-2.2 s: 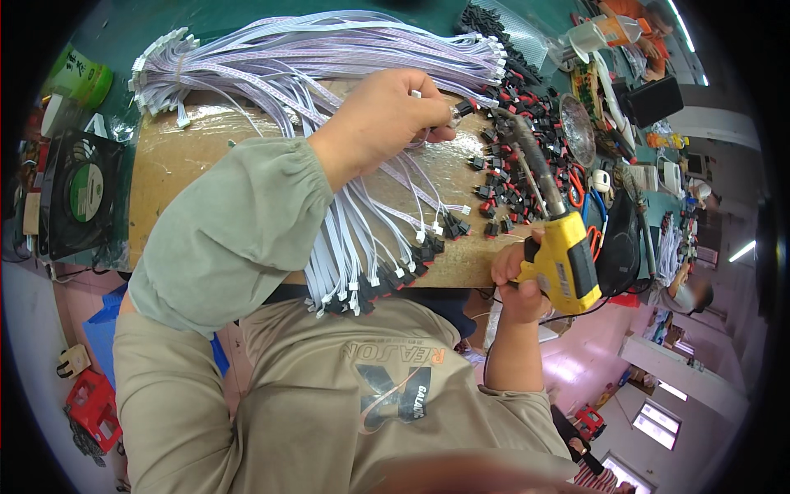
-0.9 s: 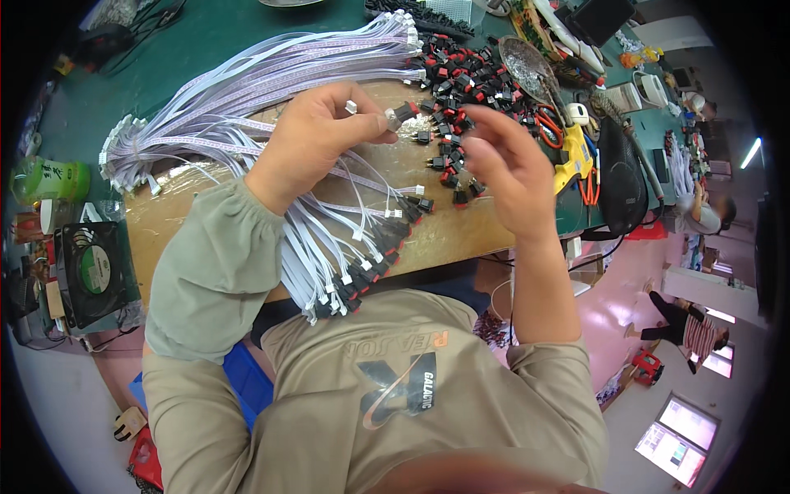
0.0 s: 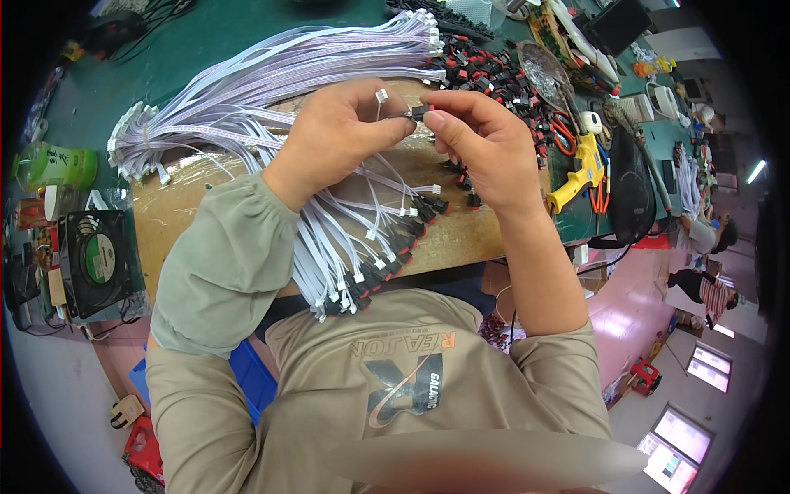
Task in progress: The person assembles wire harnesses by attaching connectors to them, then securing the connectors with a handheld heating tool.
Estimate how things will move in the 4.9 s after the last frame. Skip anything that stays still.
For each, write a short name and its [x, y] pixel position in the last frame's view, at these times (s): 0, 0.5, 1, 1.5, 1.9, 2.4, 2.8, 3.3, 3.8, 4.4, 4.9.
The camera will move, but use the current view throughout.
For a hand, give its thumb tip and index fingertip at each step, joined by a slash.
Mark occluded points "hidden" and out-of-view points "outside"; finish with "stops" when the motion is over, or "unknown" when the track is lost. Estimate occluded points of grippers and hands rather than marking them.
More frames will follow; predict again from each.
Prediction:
white ribbon cable with switch: [405, 116] [400, 117] [414, 115] [413, 182] [392, 190] stops
white ribbon cable: hidden hidden hidden hidden [421, 75] [427, 135] [402, 119] [394, 91] stops
small black heat-shrink sleeves: hidden hidden hidden hidden hidden hidden hidden hidden [470, 8] [422, 67] [421, 73]
left hand: [403, 129]/[400, 118] [413, 132]/[402, 116] [407, 126]/[405, 114] [417, 120]/[413, 106] [410, 135]/[401, 125] [416, 141]/[418, 125] [402, 134]/[399, 123] [403, 104]/[401, 100] [397, 97]/[398, 95] stops
right hand: [432, 118]/[427, 103] [428, 119]/[424, 105] [444, 121]/[440, 103] [450, 198]/[442, 177] [449, 77]/[448, 69] [455, 145]/[448, 132] [415, 100]/[400, 88] [466, 19]/[469, 15] [473, 8]/[471, 2] [435, 68]/[426, 56] [428, 79]/[423, 62]

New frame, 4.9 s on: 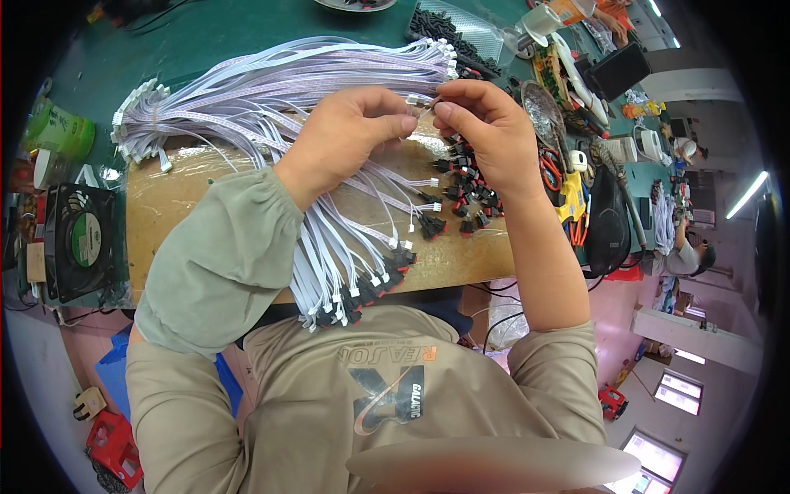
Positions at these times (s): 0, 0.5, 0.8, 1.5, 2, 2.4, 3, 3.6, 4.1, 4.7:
white ribbon cable: [411, 111] [412, 112] [411, 112] [412, 115] [414, 119] [414, 120] [414, 121] [420, 123] [421, 129] [418, 120]
small black heat-shrink sleeves: [436, 101] [436, 103] [435, 103] [429, 119] [427, 122] [425, 123] [419, 126] [420, 125] [420, 131] hidden
left hand: [412, 122]/[410, 121] [411, 124]/[411, 123] [412, 124]/[411, 120] [416, 123]/[412, 117] [412, 132]/[411, 124] [412, 134]/[410, 127] [412, 134]/[410, 126] [418, 138]/[413, 129] [420, 143]/[415, 136] [419, 132]/[418, 127]
right hand: [442, 108]/[439, 91] [444, 108]/[441, 93] [444, 108]/[442, 95] [444, 120]/[442, 92] [448, 114]/[452, 76] [442, 119]/[440, 81] [435, 125]/[431, 86] [434, 128]/[433, 120] [441, 134]/[440, 124] [454, 152]/[457, 136]

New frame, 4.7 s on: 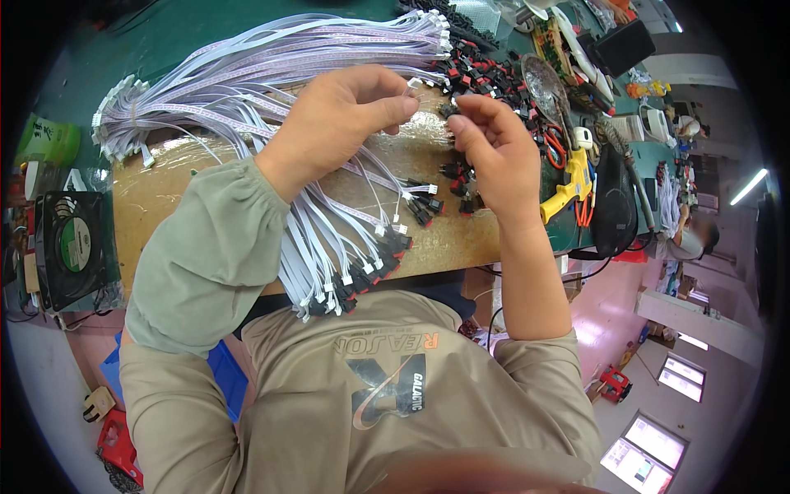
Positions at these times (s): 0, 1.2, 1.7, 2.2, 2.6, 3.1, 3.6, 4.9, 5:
yellow soldering gun: [578, 170] [578, 170] [578, 170] [578, 170] [578, 170] [574, 171] [594, 173] [517, 211] [519, 211]
white ribbon cable: [410, 94] [408, 96] [409, 95] [399, 104] [387, 102] [368, 96] [365, 94] [391, 91] [390, 91]
black and red push switch: [454, 107] [438, 112] [436, 106] [424, 109] [416, 104] [393, 96] [387, 98] [416, 90] [415, 88]
left hand: [411, 107]/[410, 102] [408, 111]/[404, 110] [411, 107]/[408, 105] [409, 110]/[402, 110] [399, 108]/[393, 110] [371, 97]/[367, 101] [372, 95]/[368, 102] [396, 91]/[384, 104] [396, 91]/[384, 103]
right hand: [451, 127]/[454, 111] [439, 122]/[443, 103] [443, 120]/[443, 96] [437, 122]/[434, 100] [517, 141]/[524, 125] [551, 182]/[550, 208] [549, 199]/[550, 177] [480, 255]/[483, 202] [483, 257]/[484, 201]

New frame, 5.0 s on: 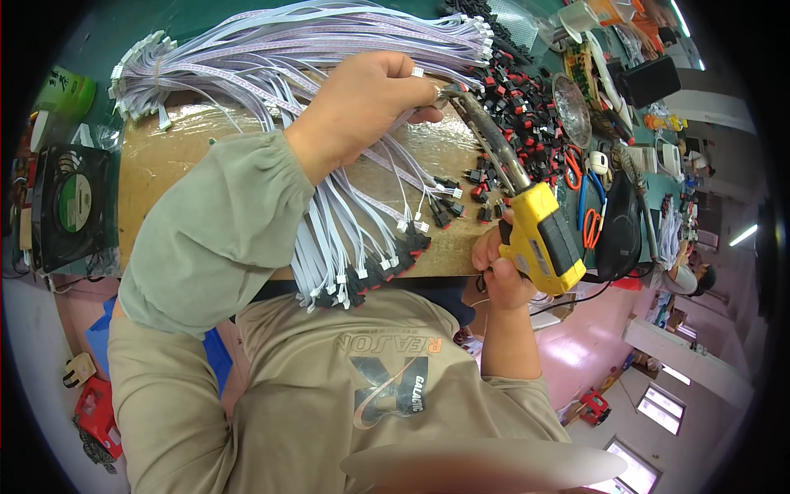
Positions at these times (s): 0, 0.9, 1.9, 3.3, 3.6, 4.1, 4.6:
yellow soldering gun: [538, 226] [530, 227] [577, 177] [533, 106] [525, 109] [617, 170] [594, 180]
white ribbon cable: [430, 89] [424, 89] [441, 104] [450, 123] [453, 122] [446, 169] [434, 189]
black and red push switch: [454, 90] [448, 88] [466, 107] [478, 127] [474, 129] [466, 185] [458, 204]
left hand: [435, 89]/[421, 100] [439, 85]/[428, 95] [442, 103]/[429, 107] [452, 137]/[443, 121] [441, 129]/[438, 115] [445, 164]/[452, 119] [429, 112]/[429, 96]
right hand: [498, 266]/[503, 211] [487, 261]/[504, 228] [510, 196]/[548, 165] [473, 140]/[496, 119] [469, 141]/[495, 117] [599, 184]/[584, 169] [592, 188]/[568, 194]

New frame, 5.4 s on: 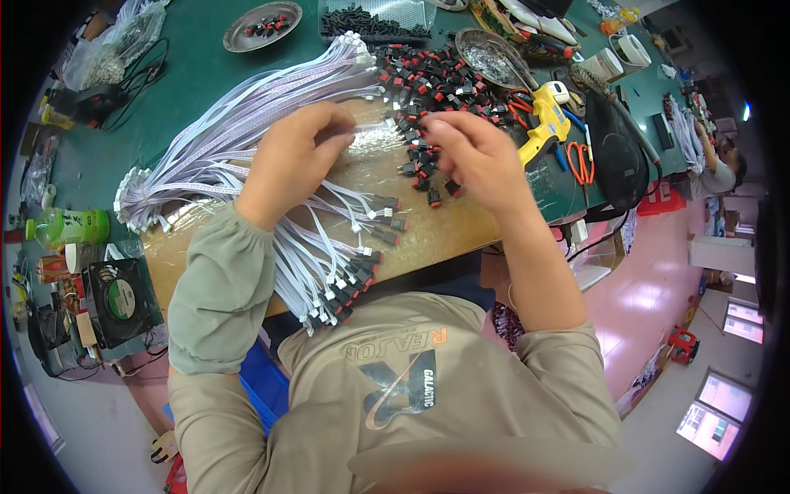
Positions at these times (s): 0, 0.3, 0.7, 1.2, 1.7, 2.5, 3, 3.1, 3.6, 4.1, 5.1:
white ribbon cable: [377, 126] [377, 133] [361, 116] [366, 127] [357, 118] [346, 111] [347, 109] [344, 108] stops
small black heat-shrink sleeves: hidden hidden hidden hidden hidden hidden hidden [405, 16] [407, 10] [386, 45] [365, 94]
left hand: [348, 136]/[347, 129] [367, 151]/[364, 141] [358, 129]/[359, 129] [363, 142]/[363, 140] [352, 130]/[355, 126] [346, 125]/[350, 123] [343, 121]/[348, 116] stops
right hand: [435, 126]/[427, 125] [392, 123]/[392, 122] [368, 116]/[379, 122] [383, 121]/[387, 113] [374, 125]/[373, 115] [404, 37]/[406, 29] [406, 20]/[406, 14] [406, 16]/[408, 9] [407, 12]/[410, 5] [388, 41]/[385, 42] [374, 92]/[367, 85]

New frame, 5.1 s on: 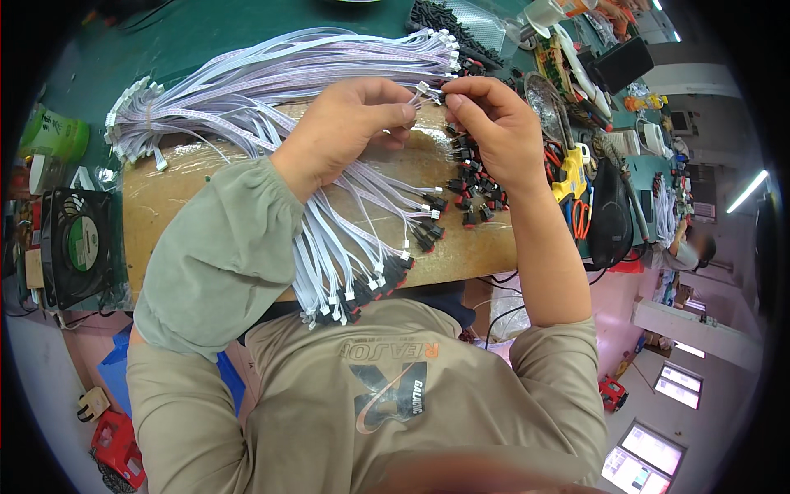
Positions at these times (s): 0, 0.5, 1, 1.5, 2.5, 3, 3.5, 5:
white ribbon cable: [416, 98] [418, 98] [417, 96] [418, 101] [413, 99] [418, 105] [416, 106] [421, 116]
black and red push switch: hidden hidden hidden hidden [462, 115] [456, 116] [448, 116] [437, 123]
small black heat-shrink sleeves: [443, 98] [436, 102] [438, 99] [419, 109] hidden hidden hidden hidden
left hand: [415, 109]/[413, 105] [415, 109]/[414, 106] [416, 109]/[415, 105] [417, 116]/[416, 108] [416, 114]/[413, 111] [421, 120]/[417, 117] stops
right hand: [454, 100]/[447, 90] [446, 107]/[441, 95] [448, 104]/[443, 92] [429, 114]/[428, 98] [469, 117]/[470, 104] [458, 123]/[455, 112] [456, 120]/[456, 110] [445, 134]/[447, 115]

